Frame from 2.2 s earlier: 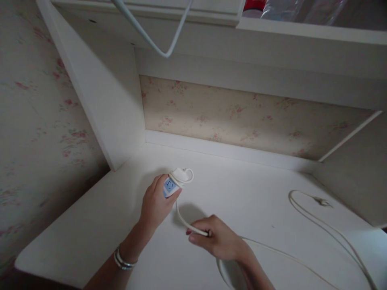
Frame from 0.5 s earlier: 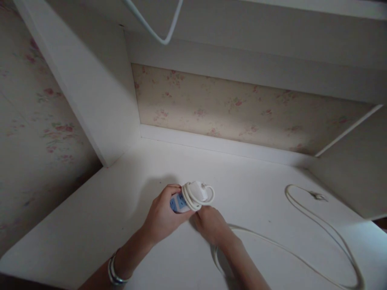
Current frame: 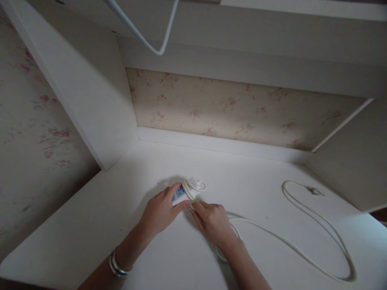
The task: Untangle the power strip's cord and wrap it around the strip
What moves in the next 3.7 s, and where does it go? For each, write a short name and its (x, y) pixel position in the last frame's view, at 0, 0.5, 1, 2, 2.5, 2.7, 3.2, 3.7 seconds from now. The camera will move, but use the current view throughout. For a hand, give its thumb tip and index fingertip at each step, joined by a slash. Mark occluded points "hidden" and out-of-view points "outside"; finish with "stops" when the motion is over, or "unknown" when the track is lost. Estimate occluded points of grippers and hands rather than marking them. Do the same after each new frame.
white power strip with cord: (181, 193) (182, 200) (178, 197) (160, 174) (164, 179) (171, 188) (207, 234) (193, 186)
left hand: (185, 201)/(181, 185) (183, 210)/(185, 192) (178, 204)/(176, 185) (159, 182)/(156, 168) (165, 184)/(165, 170) (166, 194)/(175, 180) (200, 246)/(207, 215) (176, 191)/(186, 175)
right hand: (192, 210)/(194, 214) (190, 216)/(192, 219) (189, 233)/(188, 221) (238, 208)/(230, 187) (209, 236)/(213, 236) (250, 204)/(258, 212) (234, 144)/(235, 154) (210, 198)/(213, 210)

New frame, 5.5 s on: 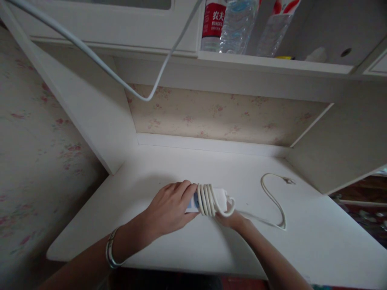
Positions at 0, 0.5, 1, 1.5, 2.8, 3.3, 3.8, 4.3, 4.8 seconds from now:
white power strip with cord: (200, 199) (192, 190) (212, 234) (196, 197) (200, 203) (189, 190) (191, 194) (191, 192) (204, 219)
left hand: (195, 211)/(196, 191) (184, 197)/(188, 184) (203, 243)/(205, 221) (186, 206)/(188, 191) (189, 213)/(189, 202) (176, 197)/(181, 191) (184, 202)/(184, 192) (185, 202)/(184, 191) (190, 224)/(198, 211)
right hand: (205, 203)/(207, 211) (201, 218)/(207, 221) (201, 175)/(207, 193) (204, 199)/(205, 216) (201, 196)/(201, 200) (195, 210)/(201, 216) (195, 217)/(201, 220) (193, 225)/(198, 227) (200, 197)/(212, 200)

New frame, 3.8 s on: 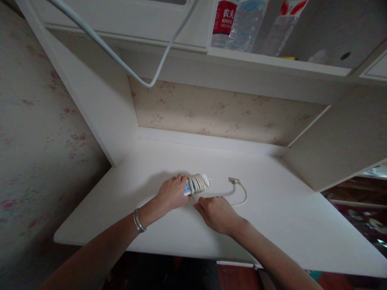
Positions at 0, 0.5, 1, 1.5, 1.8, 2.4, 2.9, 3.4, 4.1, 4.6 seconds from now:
white power strip with cord: (193, 185) (193, 184) (206, 208) (214, 199) (194, 167) (215, 222) (217, 211) (203, 182) (205, 195) (210, 199)
left hand: (186, 193)/(186, 184) (187, 193)/(186, 183) (192, 212)/(200, 201) (199, 206)/(203, 192) (183, 175)/(184, 168) (200, 226)/(204, 213) (200, 221)/(205, 204) (200, 196)/(195, 185) (195, 210)/(199, 199) (204, 217)/(206, 201)
right hand: (197, 206)/(202, 210) (196, 213)/(199, 215) (203, 187)/(213, 192) (207, 183)/(207, 198) (205, 201)/(209, 208) (202, 175)/(211, 186) (209, 198)/(207, 198) (214, 212)/(208, 203) (204, 211)/(209, 204) (208, 212)/(213, 203)

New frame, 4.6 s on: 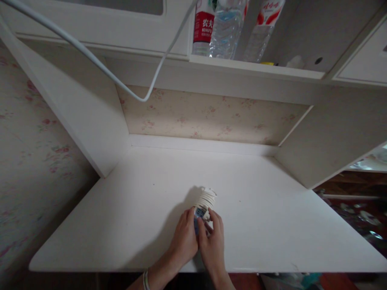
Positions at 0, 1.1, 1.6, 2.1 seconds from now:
white power strip with cord: (204, 205) hidden (251, 174) (250, 174)
left hand: (198, 226)/(199, 209) (173, 218)/(175, 211) (173, 218)/(175, 216) (171, 216)/(173, 215)

